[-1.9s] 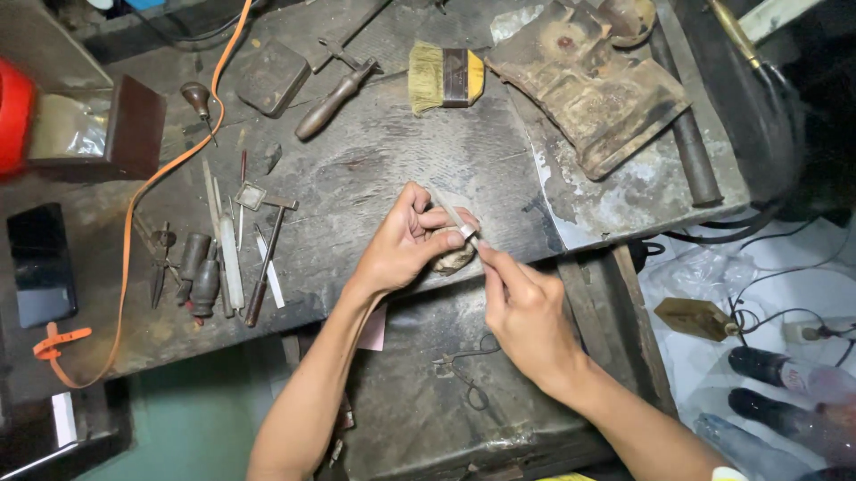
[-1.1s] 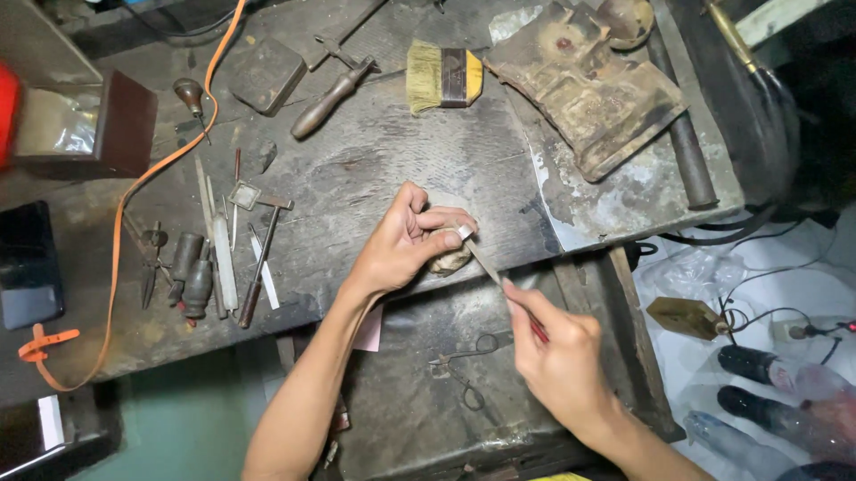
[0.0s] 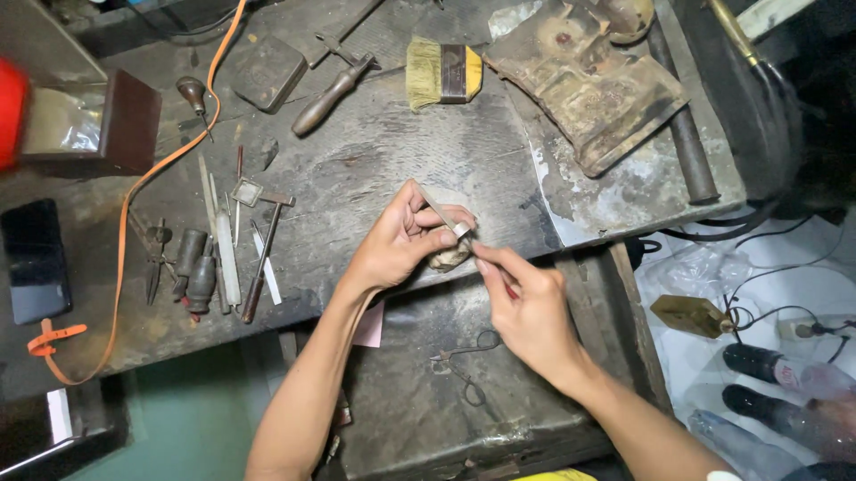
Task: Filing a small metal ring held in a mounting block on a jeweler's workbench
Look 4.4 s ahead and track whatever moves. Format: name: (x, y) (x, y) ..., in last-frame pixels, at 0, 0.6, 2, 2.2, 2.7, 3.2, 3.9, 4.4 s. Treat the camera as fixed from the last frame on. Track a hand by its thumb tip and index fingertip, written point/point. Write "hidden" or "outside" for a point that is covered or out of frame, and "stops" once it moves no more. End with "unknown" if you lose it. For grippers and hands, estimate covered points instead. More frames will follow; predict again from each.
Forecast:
metal hand file with red handle: (465, 239) (500, 291) (499, 284) (476, 240) (492, 261) (475, 244) (498, 273) (486, 257)
left hand: (453, 235)/(419, 221) (456, 238)/(424, 213) (453, 234)/(416, 217) (452, 224)/(417, 214) (461, 234)/(471, 215) (455, 231)/(430, 197) (457, 235)/(420, 216) (458, 236)/(421, 219)
right hand: (482, 266)/(471, 251) (523, 324)/(506, 309) (515, 315)/(505, 296) (494, 265)/(482, 250) (515, 285)/(497, 271) (492, 268)/(476, 262) (515, 301)/(505, 286) (505, 283)/(495, 268)

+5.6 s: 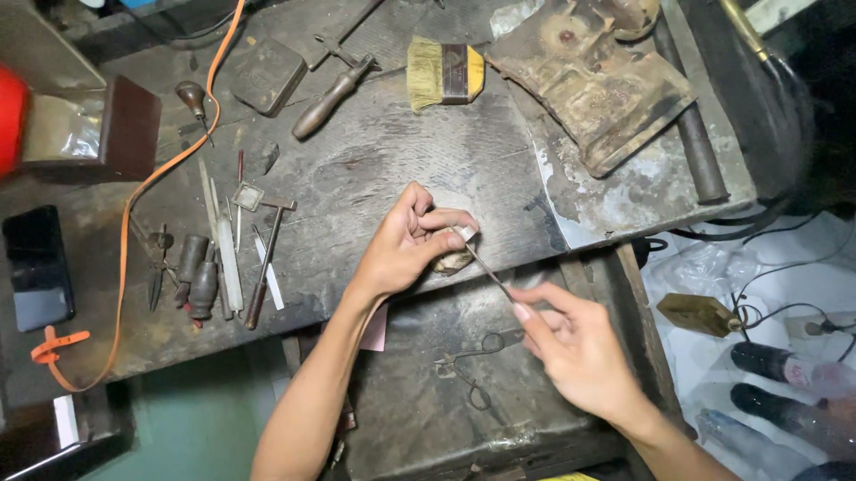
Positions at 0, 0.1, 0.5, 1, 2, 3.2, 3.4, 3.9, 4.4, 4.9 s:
metal hand file with red handle: (499, 282) (507, 288) (500, 288) (492, 278) (473, 242) (497, 270) (472, 237) (489, 267) (503, 286) (496, 274)
right hand: (516, 316)/(503, 304) (524, 318)/(511, 306) (521, 327)/(506, 310) (513, 322)/(495, 295) (498, 278)/(484, 249) (520, 304)/(500, 288) (488, 267)/(471, 252) (505, 299)/(490, 278) (523, 318)/(507, 303) (522, 310)/(500, 299)

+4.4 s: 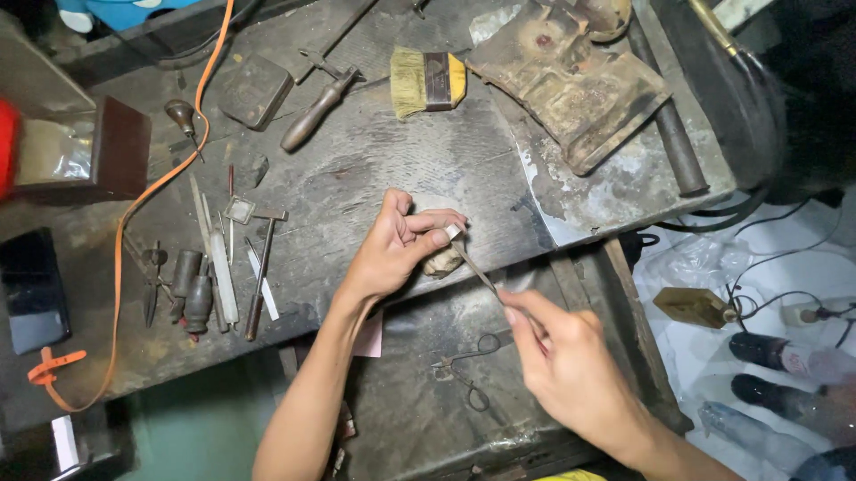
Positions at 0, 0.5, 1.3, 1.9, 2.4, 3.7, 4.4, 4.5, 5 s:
metal hand file with red handle: (491, 286) (484, 275) (488, 278) (480, 262) (469, 248) (480, 260) (476, 264) (496, 287) (489, 277)
right hand: (512, 317)/(496, 302) (510, 308)/(488, 299) (509, 308)/(493, 291) (503, 290)/(488, 271) (494, 283)/(475, 265) (502, 291)/(490, 265) (496, 293)/(480, 275) (516, 319)/(499, 303) (512, 311)/(494, 298)

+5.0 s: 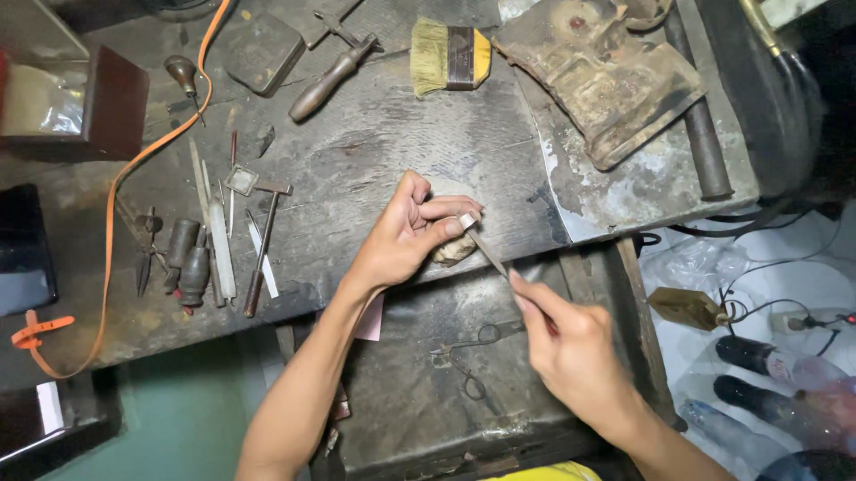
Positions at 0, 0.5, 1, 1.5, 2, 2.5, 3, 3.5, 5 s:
metal hand file with red handle: (502, 269) (495, 261) (474, 233) (476, 232) (489, 256) (504, 272) (508, 283) (502, 274) (474, 229)
right hand: (523, 305)/(506, 291) (514, 293)/(500, 281) (493, 257)/(473, 248) (493, 265)/(482, 239) (505, 289)/(492, 273) (525, 304)/(507, 287) (529, 319)/(508, 302) (523, 314)/(506, 285) (491, 261)/(482, 232)

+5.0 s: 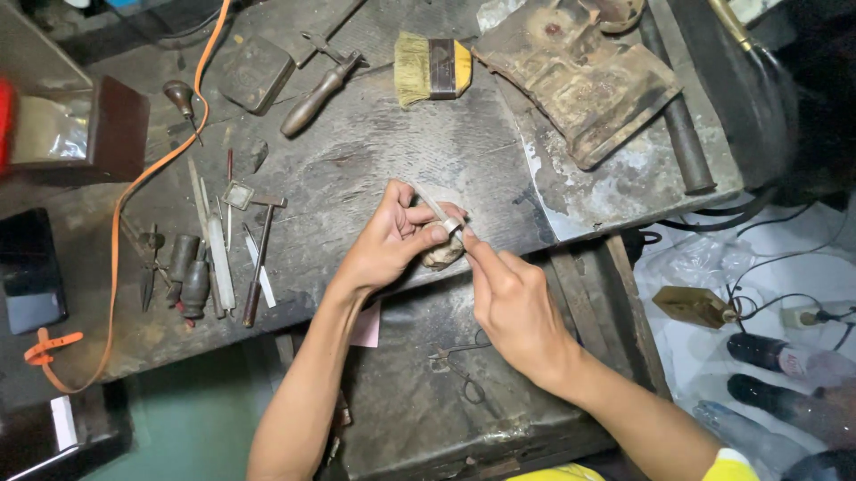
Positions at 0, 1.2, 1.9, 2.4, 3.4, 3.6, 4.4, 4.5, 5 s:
metal hand file with red handle: (457, 231) (487, 270) (463, 242) (463, 233) (475, 250) (500, 261) (475, 254) (502, 282) (500, 284)
left hand: (442, 229)/(407, 215) (446, 228)/(413, 203) (445, 228)/(414, 203) (443, 224)/(413, 204) (443, 225)/(412, 202) (451, 230)/(431, 194) (444, 225)/(409, 196) stops
right hand: (475, 262)/(465, 234) (512, 309)/(493, 291) (489, 278)/(470, 259) (487, 264)/(471, 241) (503, 281)/(484, 267) (528, 293)/(513, 268) (500, 283)/(479, 268) (527, 311)/(509, 298) (522, 309)/(504, 295)

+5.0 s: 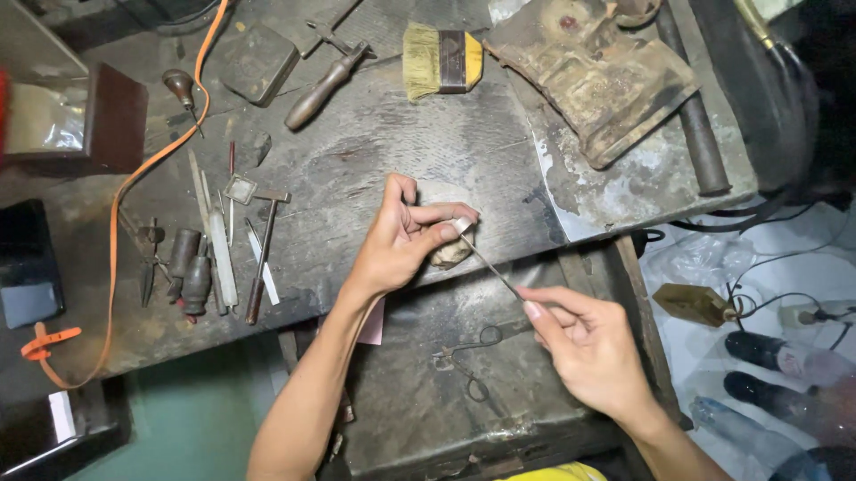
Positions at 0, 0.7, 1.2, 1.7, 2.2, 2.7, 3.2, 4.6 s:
metal hand file with red handle: (510, 286) (469, 240) (478, 253) (490, 264) (496, 268) (511, 287) (512, 284) (480, 242)
right hand: (532, 312)/(513, 298) (494, 266)/(475, 256) (503, 279)/(481, 268) (518, 291)/(497, 279) (522, 289)/(502, 276) (533, 309)/(515, 300) (532, 313)/(519, 299) (506, 271)/(491, 251)

